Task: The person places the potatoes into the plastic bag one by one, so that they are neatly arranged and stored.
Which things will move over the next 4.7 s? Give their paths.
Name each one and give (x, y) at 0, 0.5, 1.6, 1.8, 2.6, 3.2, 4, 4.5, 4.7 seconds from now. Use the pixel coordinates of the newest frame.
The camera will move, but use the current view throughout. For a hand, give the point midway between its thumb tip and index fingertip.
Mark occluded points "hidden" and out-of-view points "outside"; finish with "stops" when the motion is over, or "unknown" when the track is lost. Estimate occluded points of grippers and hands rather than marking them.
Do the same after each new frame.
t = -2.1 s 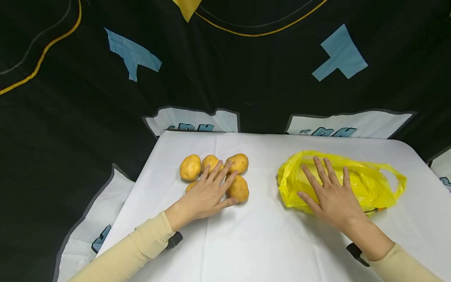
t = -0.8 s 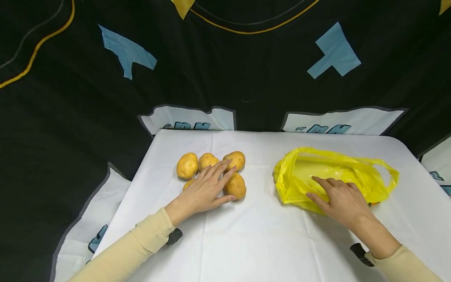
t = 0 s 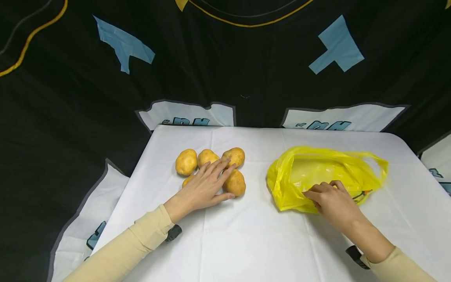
yellow plastic bag: (323, 178) (308, 183) (304, 186) (306, 188) (304, 193) stops
yellow-brown potato: (234, 183) (234, 183) (234, 183) (234, 183) (237, 187) (244, 176) (260, 167) (275, 165) (278, 164)
left hand: (229, 180) (231, 180) (233, 186) (234, 187) (230, 186) (237, 175) (254, 166) (266, 165) (269, 165)
right hand: (303, 197) (307, 204) (332, 182) stops

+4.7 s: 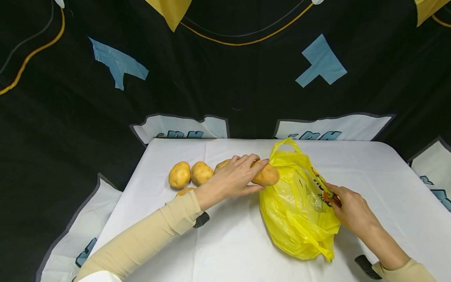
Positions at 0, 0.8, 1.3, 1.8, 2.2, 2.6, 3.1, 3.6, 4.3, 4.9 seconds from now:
yellow-brown potato: (266, 174) (280, 174) (287, 177) (292, 182) (293, 187) (291, 193) (291, 195) (290, 198) stops
left hand: (259, 174) (274, 174) (281, 176) (285, 181) (287, 187) (286, 192) (286, 195) (286, 197) (286, 195) (275, 175)

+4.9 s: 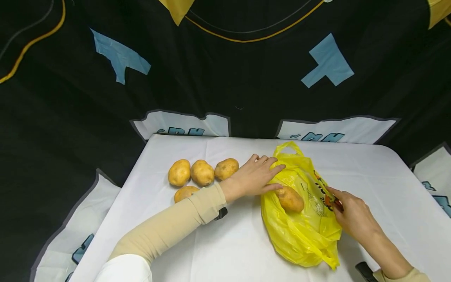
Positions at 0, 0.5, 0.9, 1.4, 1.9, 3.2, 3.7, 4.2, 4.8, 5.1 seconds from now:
yellow-brown potato: (227, 169) (227, 169) hidden hidden hidden (230, 168) (239, 162) (258, 162) (273, 163) (277, 164)
left hand: (277, 176) (264, 170) (255, 167) (248, 163) (240, 162) (230, 169) (238, 163) (256, 163) (270, 165) (274, 166)

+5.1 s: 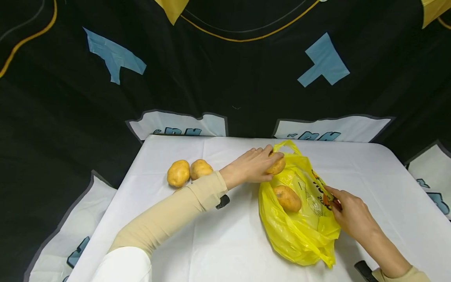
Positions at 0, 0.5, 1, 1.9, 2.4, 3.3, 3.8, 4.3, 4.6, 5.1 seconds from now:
yellow-brown potato: (275, 164) (280, 167) (284, 169) (287, 175) (286, 178) (282, 179) stops
yellow-brown potato: (201, 170) (201, 170) (201, 170) (201, 170) (201, 170) (201, 170) (201, 170) (195, 179) stops
left hand: (271, 166) (276, 168) (281, 171) (284, 176) (284, 178) (229, 158) (216, 161) (208, 166) (207, 170) (204, 176)

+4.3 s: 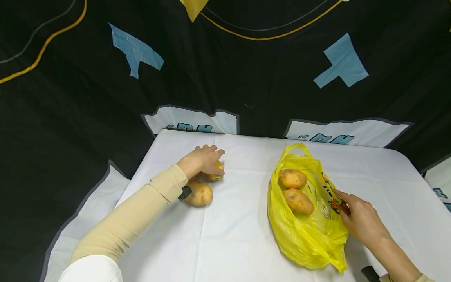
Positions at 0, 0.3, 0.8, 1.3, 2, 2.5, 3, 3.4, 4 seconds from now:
yellow-brown potato: (214, 171) (215, 170) (216, 171) (226, 167) (246, 165) (260, 165) (277, 169) (289, 175) (306, 182)
left hand: (219, 163) (217, 166) (215, 172) (225, 168) (244, 168) (260, 168) (276, 171) (287, 177) (305, 185)

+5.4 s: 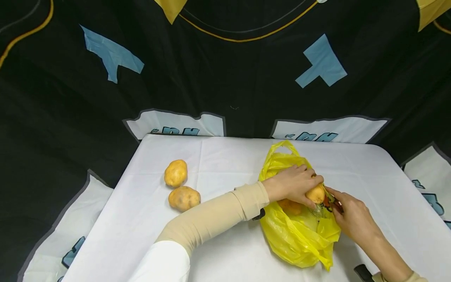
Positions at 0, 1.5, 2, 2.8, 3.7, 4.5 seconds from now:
left hand: (311, 196) (276, 175) (252, 165) (224, 160) (201, 158) (182, 165)

